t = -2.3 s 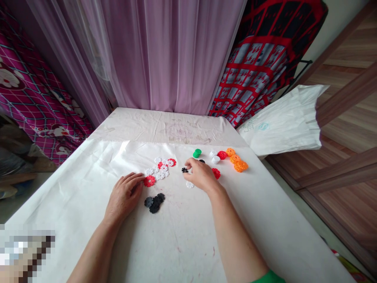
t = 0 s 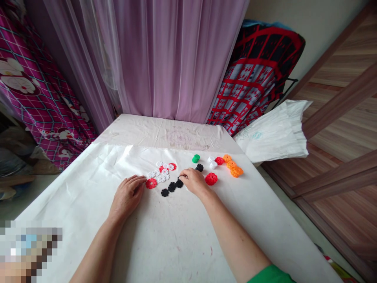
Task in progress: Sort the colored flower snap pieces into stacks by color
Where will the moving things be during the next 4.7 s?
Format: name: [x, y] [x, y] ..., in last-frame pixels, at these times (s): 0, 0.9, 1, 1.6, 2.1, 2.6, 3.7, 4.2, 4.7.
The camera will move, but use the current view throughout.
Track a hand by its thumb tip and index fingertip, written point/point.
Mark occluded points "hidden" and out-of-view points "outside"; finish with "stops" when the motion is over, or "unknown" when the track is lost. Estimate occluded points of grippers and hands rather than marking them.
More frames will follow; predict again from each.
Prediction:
black flower snap piece: [182, 178] [201, 166] [201, 166] [201, 166] [201, 166] hidden hidden hidden hidden
black flower snap piece: [179, 184] [179, 184] [179, 184] [179, 184] [179, 184] [192, 172] [200, 167] hidden hidden
black flower snap piece: hidden hidden hidden hidden hidden [179, 183] [179, 184] [188, 173] [200, 166]
right hand: [181, 178]/[180, 179] [208, 166]/[201, 162] [210, 169]/[198, 162] [199, 169]/[195, 168] [185, 183]/[179, 178] [191, 176]/[188, 171] [179, 188]/[177, 185] [189, 178]/[188, 170] [200, 169]/[200, 161]

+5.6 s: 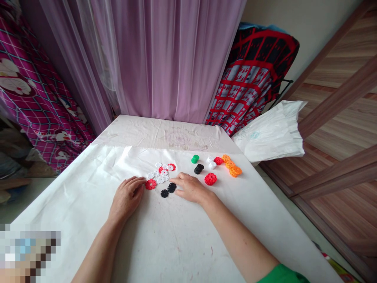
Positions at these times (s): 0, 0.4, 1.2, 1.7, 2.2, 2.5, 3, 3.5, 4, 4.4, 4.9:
black flower snap piece: [172, 187] [176, 187] [200, 165] [200, 166] [200, 166] hidden hidden hidden hidden hidden hidden
black flower snap piece: hidden [170, 190] [170, 190] [170, 190] [172, 192] [199, 164] [200, 166] [200, 166] hidden hidden hidden
black flower snap piece: [164, 193] [164, 193] [164, 193] [164, 193] [164, 193] [164, 193] [164, 193] [164, 195] [200, 164] stops
left hand: [142, 185]/[147, 182] [142, 185]/[147, 182] [143, 185]/[146, 182] [143, 185]/[147, 182] [142, 185]/[147, 182] [143, 185]/[147, 183] [143, 185]/[147, 183] [142, 185]/[147, 182] [143, 185]/[146, 182] [143, 185]/[146, 182] [156, 180]/[151, 166]
right hand: [176, 192]/[168, 183] [176, 190]/[171, 190] [202, 162]/[198, 163] [202, 164]/[197, 162] [171, 197]/[170, 191] [198, 169]/[197, 165] [200, 169]/[198, 163] [162, 199]/[162, 194] [200, 168]/[200, 164] [198, 169]/[198, 162] [193, 179]/[187, 175]

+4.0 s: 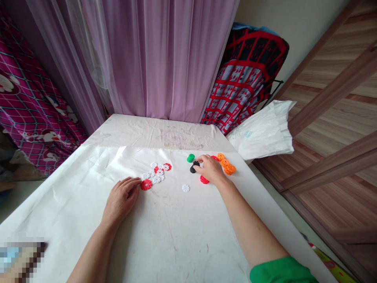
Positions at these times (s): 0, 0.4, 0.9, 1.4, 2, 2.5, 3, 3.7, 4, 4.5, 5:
pile of red and white flower pieces: [156, 175] [156, 175] [155, 174] [171, 184] [163, 193] stops
white flower snap piece: hidden hidden hidden hidden [174, 192] [174, 192] [189, 187] [190, 188] hidden hidden hidden
white flower snap piece: hidden hidden hidden hidden [169, 188] [169, 188] [169, 188] [169, 188] [170, 189] [170, 189] [191, 187]
left hand: [138, 186]/[142, 183] [138, 186]/[142, 183] [152, 180]/[146, 166] [176, 191]/[179, 179] [154, 202]/[155, 189] [130, 185]/[136, 183] [116, 185]/[118, 181] [126, 187]/[129, 183] stops
right hand: [196, 167]/[196, 163] [194, 168]/[194, 161] [189, 178]/[183, 174] [188, 197]/[183, 190] [190, 191]/[185, 186] [174, 197]/[171, 191] [193, 190]/[191, 186] [189, 188]/[185, 185] [171, 193]/[166, 189] [170, 192]/[165, 188] [190, 188]/[189, 183]

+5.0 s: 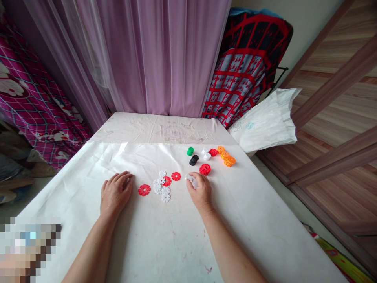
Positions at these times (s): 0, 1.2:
right hand: [188, 179]/[188, 175] [174, 186]/[171, 182]

